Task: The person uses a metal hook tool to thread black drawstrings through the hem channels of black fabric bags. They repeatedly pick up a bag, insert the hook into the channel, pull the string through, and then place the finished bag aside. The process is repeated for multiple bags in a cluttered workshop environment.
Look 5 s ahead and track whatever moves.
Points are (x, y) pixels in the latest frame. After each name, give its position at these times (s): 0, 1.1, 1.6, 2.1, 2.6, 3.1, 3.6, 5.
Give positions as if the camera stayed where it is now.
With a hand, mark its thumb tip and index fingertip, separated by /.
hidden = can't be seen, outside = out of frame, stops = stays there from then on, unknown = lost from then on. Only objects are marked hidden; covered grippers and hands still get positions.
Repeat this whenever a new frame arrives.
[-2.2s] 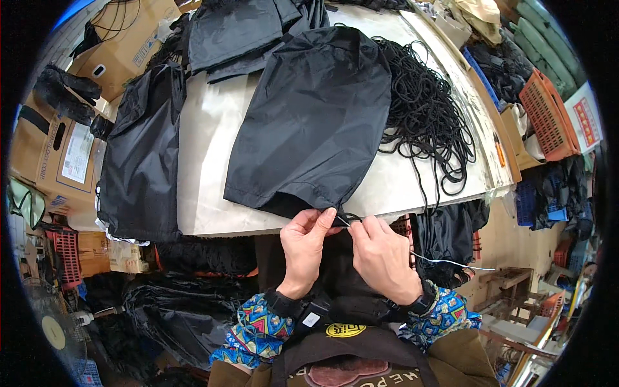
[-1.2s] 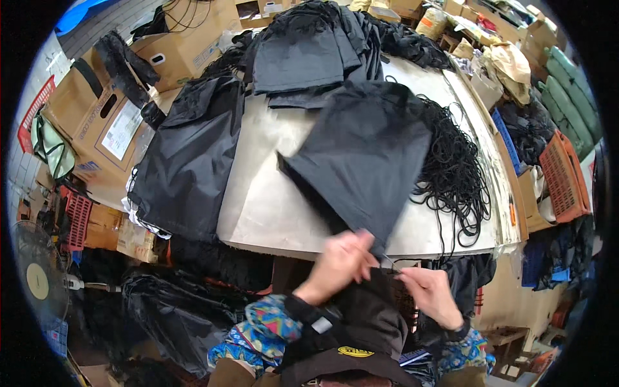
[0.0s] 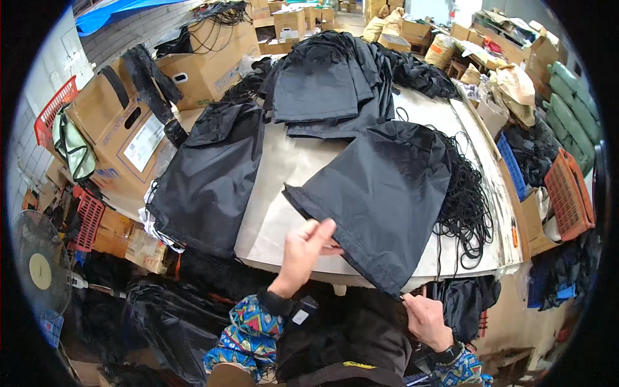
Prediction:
black fabric bag: (379, 201) (380, 185) (378, 180) (377, 198) (369, 192) (373, 196) (372, 195) (379, 195)
metal wire hook tool: (372, 276) (362, 226) (462, 281) (436, 276) (393, 278) (387, 283) (391, 283) (402, 284)
black drawstring: (400, 298) (394, 253) (512, 281) (421, 283) (384, 259) (378, 262) (384, 263) (396, 262)
left hand: (327, 220)/(336, 229) (368, 254)/(376, 244) (322, 250)/(333, 239) (351, 278)/(352, 268) (363, 276)/(360, 277) (366, 275)/(359, 264) (366, 275)/(355, 262) (380, 274)/(382, 279)
right hand: (406, 306)/(404, 297) (397, 272)/(401, 254) (544, 284)/(543, 281) (432, 269)/(426, 274) (378, 271)/(382, 284) (373, 277)/(380, 287) (379, 275)/(377, 281) (388, 276)/(387, 274)

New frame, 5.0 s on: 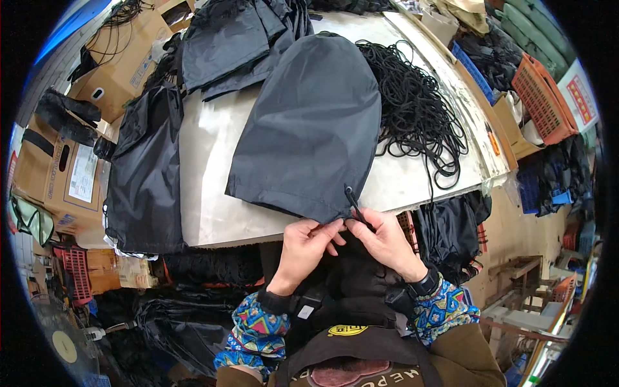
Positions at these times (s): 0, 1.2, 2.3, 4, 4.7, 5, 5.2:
black fabric bag: (309, 131) (307, 128) (296, 124) (398, 120) (370, 129) (365, 132) (377, 161)
metal wire hook tool: (368, 227) (419, 248) (391, 234) (570, 173) (445, 203) (485, 185) (556, 180)
black drawstring: (353, 203) (350, 217) (354, 223) (501, 178) (373, 181) (301, 201) (267, 213)
left hand: (337, 222)/(343, 226) (331, 213)/(337, 215) (275, 197)/(285, 211) (334, 190)/(351, 190) (359, 209)/(367, 195) (347, 218)/(347, 213) (262, 201)/(272, 205)
right hand: (347, 221)/(346, 219) (369, 238)/(363, 210) (411, 240)/(409, 233) unknown

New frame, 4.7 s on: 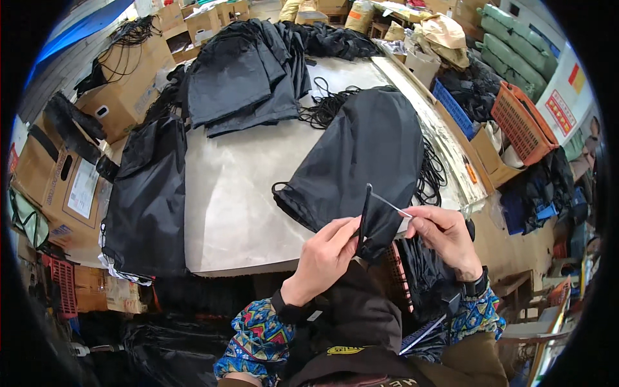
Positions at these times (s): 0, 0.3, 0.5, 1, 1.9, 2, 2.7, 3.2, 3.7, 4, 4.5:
black fabric bag: (360, 169) (356, 172) (366, 198) (364, 208) (265, 180) (271, 173) (289, 178) stops
metal wire hook tool: (426, 225) (461, 208) (531, 195) (418, 231) (383, 240) (406, 233) (450, 210) (398, 267) (384, 281) (382, 281) (370, 280)
black drawstring: (365, 213) (301, 232) (267, 244) (249, 254) (194, 255) (199, 256) (235, 267) stops
black drawstring: hidden hidden hidden hidden hidden hidden (346, 245) (304, 288) (370, 251) (370, 253) (365, 251)
left hand: (353, 237)/(360, 225) (342, 246)/(342, 242) (263, 233)/(273, 237) (293, 221)/(285, 214) (200, 212)/(192, 208) (210, 212)/(189, 201) (325, 274)/(337, 276) (180, 318)/(168, 301) (320, 263)/(323, 255) (318, 263)/(323, 252) (328, 266)/(324, 248)
right hand: (414, 222)/(401, 213) (451, 187)/(450, 180) (539, 184)/(540, 176) (397, 212)/(393, 205) (377, 235)/(377, 231) (396, 224)/(397, 218) (446, 203)/(449, 190) (379, 276)/(360, 266) (363, 280)/(347, 276) (365, 276)/(353, 262) (348, 272)/(341, 264)

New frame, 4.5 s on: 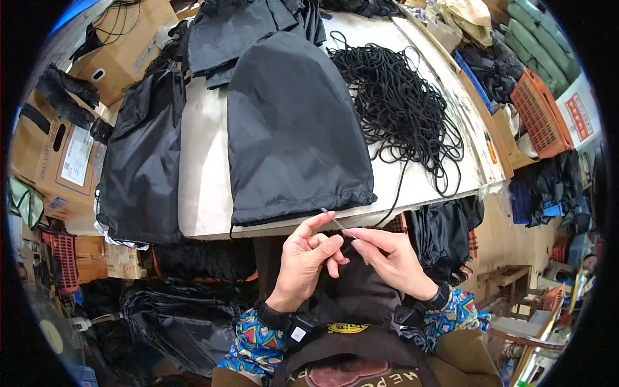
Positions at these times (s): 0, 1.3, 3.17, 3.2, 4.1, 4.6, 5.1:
metal wire hook tool: (382, 256) (391, 264) (364, 219) (361, 220) (360, 229) (359, 229) (374, 227)
black drawstring: (379, 223) (380, 222) (386, 185) (382, 188) (376, 202) (377, 203) (388, 200)
left hand: (336, 236)/(333, 214) (316, 227)/(323, 227) (265, 214)/(264, 213) (272, 222)/(275, 224) (314, 206)/(314, 212) (308, 207)/(315, 209) (320, 207)/(326, 212)
right hand: (358, 245)/(351, 234) (362, 256)/(353, 237) (343, 201)/(346, 203) (341, 202)/(343, 204) (333, 221)/(336, 209) (337, 218)/(337, 207) (350, 218)/(352, 208)

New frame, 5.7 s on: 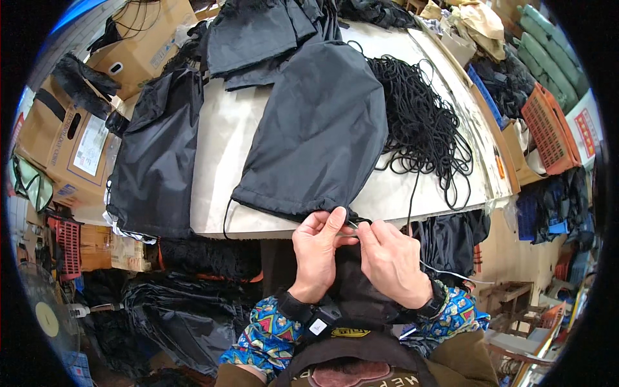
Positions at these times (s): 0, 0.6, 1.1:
black fabric bag: (315, 134) (310, 124) (330, 134)
metal wire hook tool: (421, 263) (418, 230) (408, 219)
black drawstring: (225, 220) (211, 229) (232, 212)
black drawstring: (409, 218) (383, 218) (401, 218)
left hand: (338, 209)/(338, 218) (351, 202)/(351, 214) (354, 198)/(368, 223)
right hand: (366, 243)/(366, 236) (408, 229)/(404, 220) (413, 223)/(412, 217)

